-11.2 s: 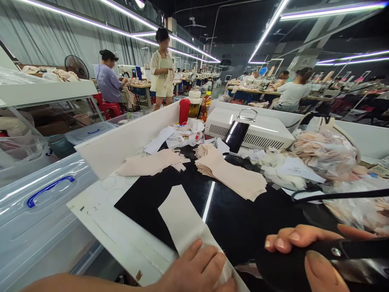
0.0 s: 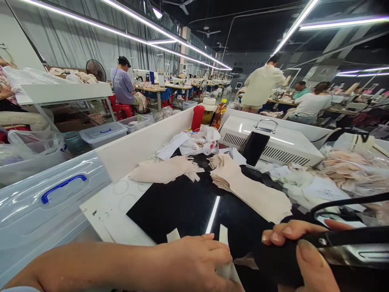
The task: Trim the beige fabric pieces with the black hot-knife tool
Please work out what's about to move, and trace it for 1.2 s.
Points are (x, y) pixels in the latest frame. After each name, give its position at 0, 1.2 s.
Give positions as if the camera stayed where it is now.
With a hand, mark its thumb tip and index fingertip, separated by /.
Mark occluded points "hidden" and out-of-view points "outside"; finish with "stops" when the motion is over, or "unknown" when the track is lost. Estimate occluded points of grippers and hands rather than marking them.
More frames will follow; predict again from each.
left hand: outside/(238, 291) (227, 288)/(228, 267)

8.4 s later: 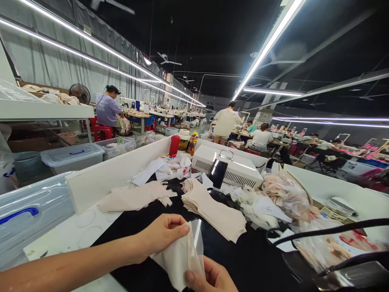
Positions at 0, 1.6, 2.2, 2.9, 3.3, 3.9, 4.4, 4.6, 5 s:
black hot-knife tool: (353, 278) (353, 278) hidden hidden hidden hidden (272, 227) stops
beige fabric piece: (181, 258) hidden hidden hidden (193, 268) (189, 268) stops

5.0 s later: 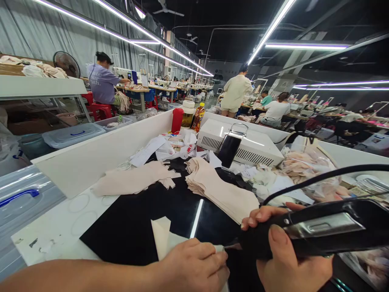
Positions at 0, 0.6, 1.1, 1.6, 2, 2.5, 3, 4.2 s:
black hot-knife tool: (316, 231) (316, 232) (318, 232) (316, 231) (307, 231) (308, 230) (338, 241) outside
beige fabric piece: (194, 250) (193, 250) (193, 250) (193, 250) (192, 250) (194, 250) (201, 253) (186, 233)
left hand: (226, 279)/(223, 267) (223, 281)/(216, 266) (224, 287)/(217, 266) (221, 284)/(216, 267) (220, 280)/(218, 267) (220, 284)/(216, 267) (210, 267)/(209, 244) (239, 291)/(229, 282)
right hand: (265, 215)/(287, 207) (266, 216)/(291, 209) (266, 216)/(288, 209) (264, 214)/(288, 209) (258, 215)/(279, 208) (260, 212)/(278, 207) (281, 227)/(305, 222) outside/(366, 286)

